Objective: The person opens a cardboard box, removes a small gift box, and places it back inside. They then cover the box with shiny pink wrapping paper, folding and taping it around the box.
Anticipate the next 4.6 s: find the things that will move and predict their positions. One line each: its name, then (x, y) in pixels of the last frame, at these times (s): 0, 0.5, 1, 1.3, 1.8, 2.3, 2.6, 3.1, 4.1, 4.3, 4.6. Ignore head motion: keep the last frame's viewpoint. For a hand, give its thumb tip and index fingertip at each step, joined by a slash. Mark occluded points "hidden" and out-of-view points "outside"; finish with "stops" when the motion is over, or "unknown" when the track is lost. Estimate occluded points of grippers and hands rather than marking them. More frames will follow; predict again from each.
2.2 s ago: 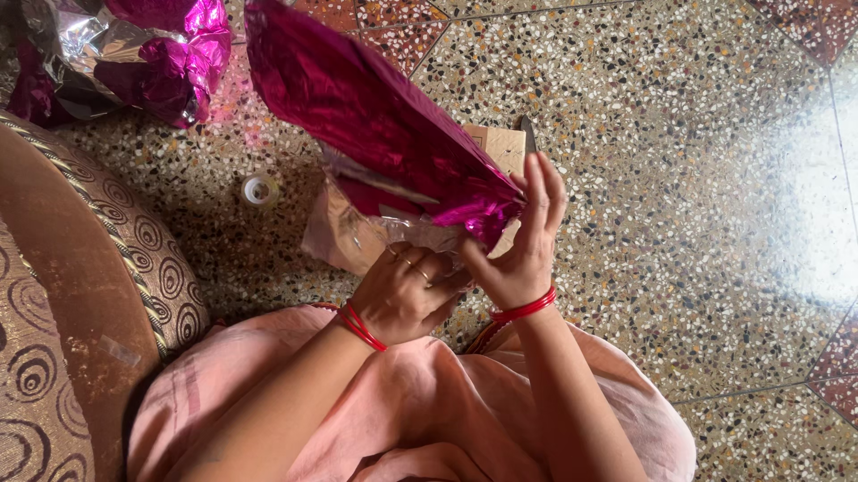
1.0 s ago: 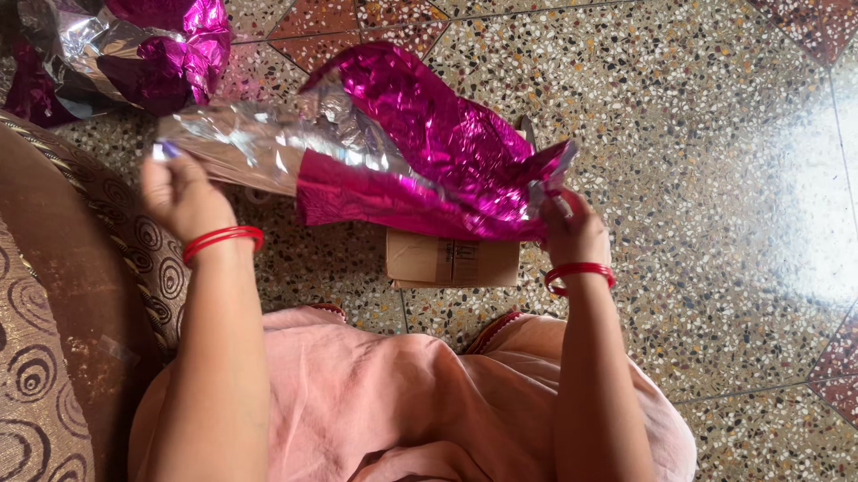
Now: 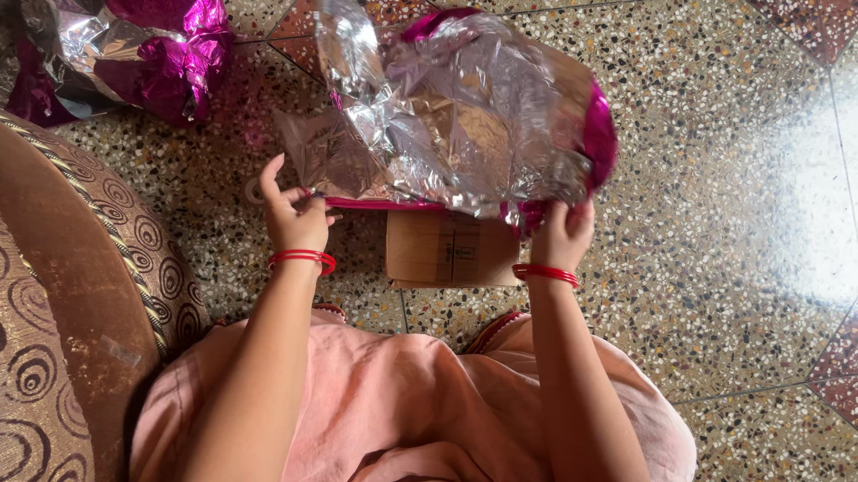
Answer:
pink and silver wrapping paper sheet: (442, 127) (419, 134) (385, 141) (399, 141) (392, 134) (395, 134) (402, 128) (435, 129) (448, 138) (434, 134) (434, 132)
left hand: (320, 201)/(282, 160) (345, 203)/(347, 183) (417, 237)/(431, 225) (418, 228)/(435, 218) (423, 229)/(422, 232) (368, 202)/(384, 199) (390, 209)/(383, 193) (393, 244)/(401, 216) (417, 257)/(389, 238) (383, 219)/(391, 215) (352, 197)/(378, 173)
right hand: (557, 198)/(558, 190) (520, 215)/(518, 207) (461, 234)/(451, 212) (459, 232)/(456, 208) (441, 247)/(446, 237) (519, 219)/(521, 212) (525, 208)/(532, 181) (467, 221)/(457, 214) (493, 208)/(485, 212) (480, 227)/(486, 218) (492, 216)/(489, 212)

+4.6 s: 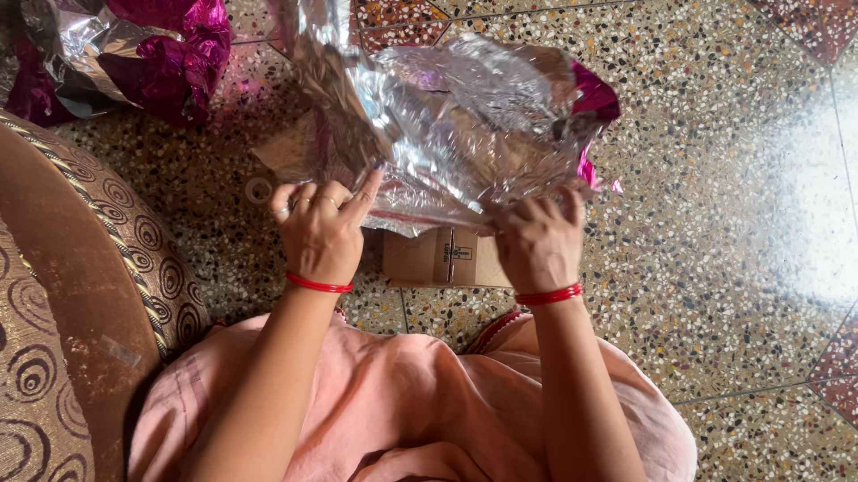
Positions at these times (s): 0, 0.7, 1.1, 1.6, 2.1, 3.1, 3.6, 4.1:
pink and silver wrapping paper sheet: (436, 131) (455, 120) (416, 133) (444, 154) (436, 140) (435, 120) (428, 113) (449, 128)
left hand: (353, 197)/(380, 172) (355, 212)/(360, 210) (444, 289)/(451, 258) (297, 171)/(291, 163) (350, 197)/(355, 190) (377, 193)/(379, 193) (396, 206)/(391, 212) (401, 212)/(374, 186)
right hand: (494, 216)/(491, 211) (531, 223)/(540, 224) (463, 229)/(494, 174) (564, 193)/(574, 165) (417, 237)/(441, 199) (494, 189)/(498, 178) (511, 207)/(505, 195) (478, 222)/(457, 190)

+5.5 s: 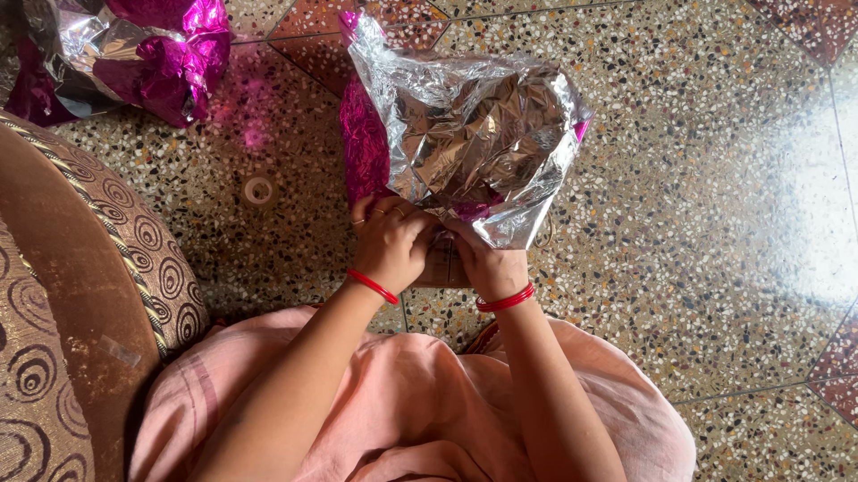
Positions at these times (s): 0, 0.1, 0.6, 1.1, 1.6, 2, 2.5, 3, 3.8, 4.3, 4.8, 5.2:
pink and silver wrapping paper sheet: (463, 137) (463, 134) (439, 120) (430, 120) (438, 134) (435, 141) (428, 133) (428, 133) (399, 147) (402, 154) (400, 154) (438, 140)
left hand: (424, 231)/(433, 222) (425, 228)/(431, 222) (430, 225)/(432, 217) (427, 224)/(431, 221) (370, 197)/(371, 196) (388, 215)/(376, 168) (405, 219)/(426, 212) (390, 202)/(394, 202) (443, 224)/(437, 194) (440, 227)/(439, 201) (430, 231)/(433, 210) (388, 206)/(391, 199)
right hand: (460, 240)/(450, 220) (461, 241)/(449, 226) (451, 239)/(437, 223) (458, 236)/(445, 232) (466, 235)/(483, 225) (513, 194)/(565, 162) (521, 193)/(562, 170) (538, 195)/(536, 182) (449, 210)/(461, 183) (452, 217)/(472, 186) (438, 228)/(452, 204) (583, 190)/(612, 161)

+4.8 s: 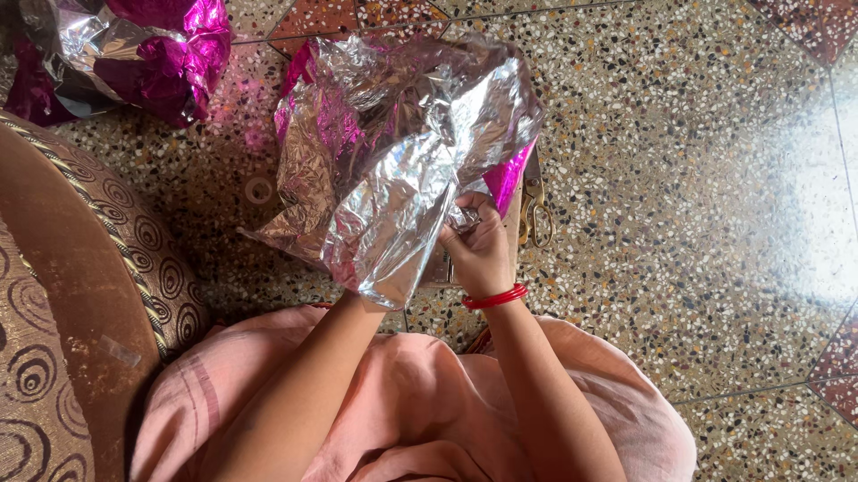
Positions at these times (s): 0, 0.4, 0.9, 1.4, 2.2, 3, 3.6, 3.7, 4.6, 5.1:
pink and silver wrapping paper sheet: (399, 154) (438, 140) (456, 146) (430, 134) (450, 141) (478, 141) (429, 146) stops
left hand: (430, 231)/(433, 210) (388, 206)/(390, 199) (354, 235)/(378, 238) (443, 273)/(439, 269) (436, 278)/(435, 232) (427, 254)/(423, 191) (446, 278)/(433, 190) (448, 278)/(440, 191) (313, 222)/(253, 251) (273, 219)/(263, 251)
right hand: (437, 228)/(451, 204) (582, 191)/(612, 162) (634, 207)/(672, 200) (457, 216)/(451, 195) (592, 198)/(608, 208) (444, 190)/(439, 154) (558, 177)/(589, 165) (540, 189)/(557, 159) (456, 185)/(481, 148) (464, 186)/(488, 150)

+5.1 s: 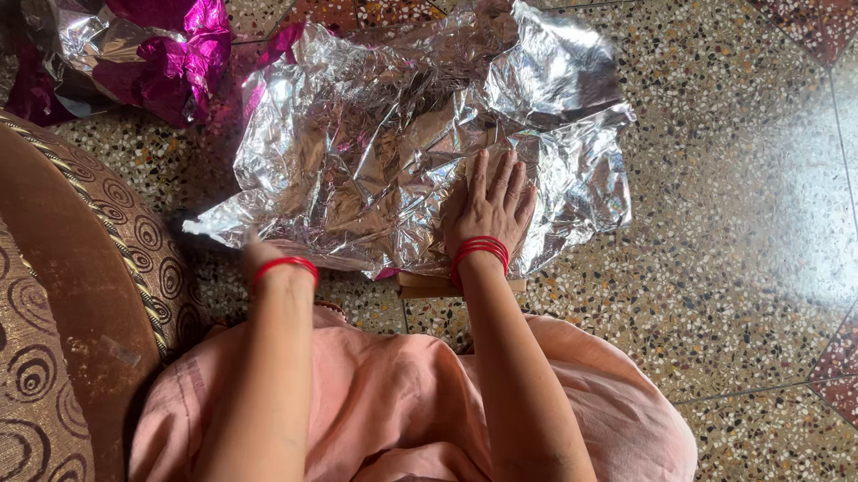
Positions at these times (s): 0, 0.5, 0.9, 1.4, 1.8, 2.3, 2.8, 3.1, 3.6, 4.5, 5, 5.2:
pink and silver wrapping paper sheet: (426, 147) (422, 121) (409, 115) (409, 114) (408, 115) (395, 115) (389, 111) (385, 107) (344, 118) (339, 134) stops
brown cardboard box: (436, 285) (436, 285) (436, 285) (436, 285) (436, 285) (436, 285) (436, 285) (436, 285) (436, 285) (464, 216) stops
left hand: (272, 220)/(262, 252) (321, 180)/(340, 172) (377, 208)/(372, 198) (371, 211)/(355, 197) (373, 207)/(362, 200) (351, 204)/(333, 197) (396, 207)/(354, 164) (412, 204)/(397, 173) (399, 198)/(396, 171) (396, 206)/(402, 199) stops
right hand: (462, 186)/(487, 150) (395, 219)/(398, 211) (389, 232)/(397, 219) (389, 231)/(393, 219) (394, 233)/(394, 220) (406, 209)/(425, 180) (501, 206)/(543, 161) (462, 213)/(536, 177) (458, 220)/(529, 169) (403, 227)/(508, 166) (519, 178)/(542, 187) (542, 188)/(518, 194)

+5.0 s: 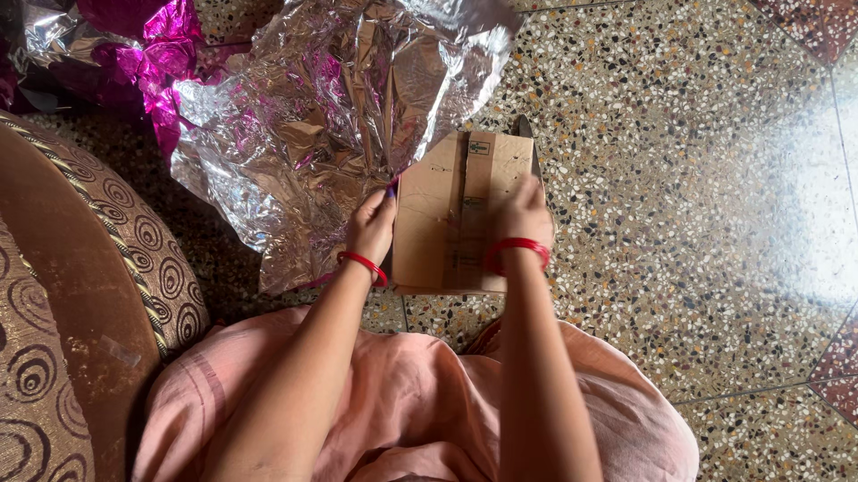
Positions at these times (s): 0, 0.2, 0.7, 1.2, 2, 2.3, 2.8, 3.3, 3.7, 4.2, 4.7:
pink and silver wrapping paper sheet: (335, 127) (334, 127) (324, 133) (256, 195) (395, 162) (393, 162) (399, 156) (399, 156) (399, 156) (399, 156) (407, 156)
brown cardboard box: (463, 213) (460, 214) (461, 203) (424, 154) (367, 179) (389, 175) (369, 148) (373, 155) (391, 160) stops
left hand: (392, 201)/(401, 199) (390, 201)/(400, 193) (371, 202)/(378, 179) (438, 244)/(452, 222) (423, 316)/(470, 288) (433, 290)/(468, 261) (347, 196)/(303, 176) (357, 212)/(319, 198) (366, 218)/(322, 200) (367, 214)/(317, 201) (383, 218)/(324, 173)
right hand: (518, 177)/(540, 186) (540, 187)/(517, 193) (509, 195)/(529, 157) (535, 123)/(503, 125) (419, 153)/(415, 121) (449, 138)/(457, 128) (413, 164)/(449, 140) (411, 178)/(452, 154) (425, 189)/(467, 161) (422, 187)/(466, 154) (556, 165)/(596, 163)

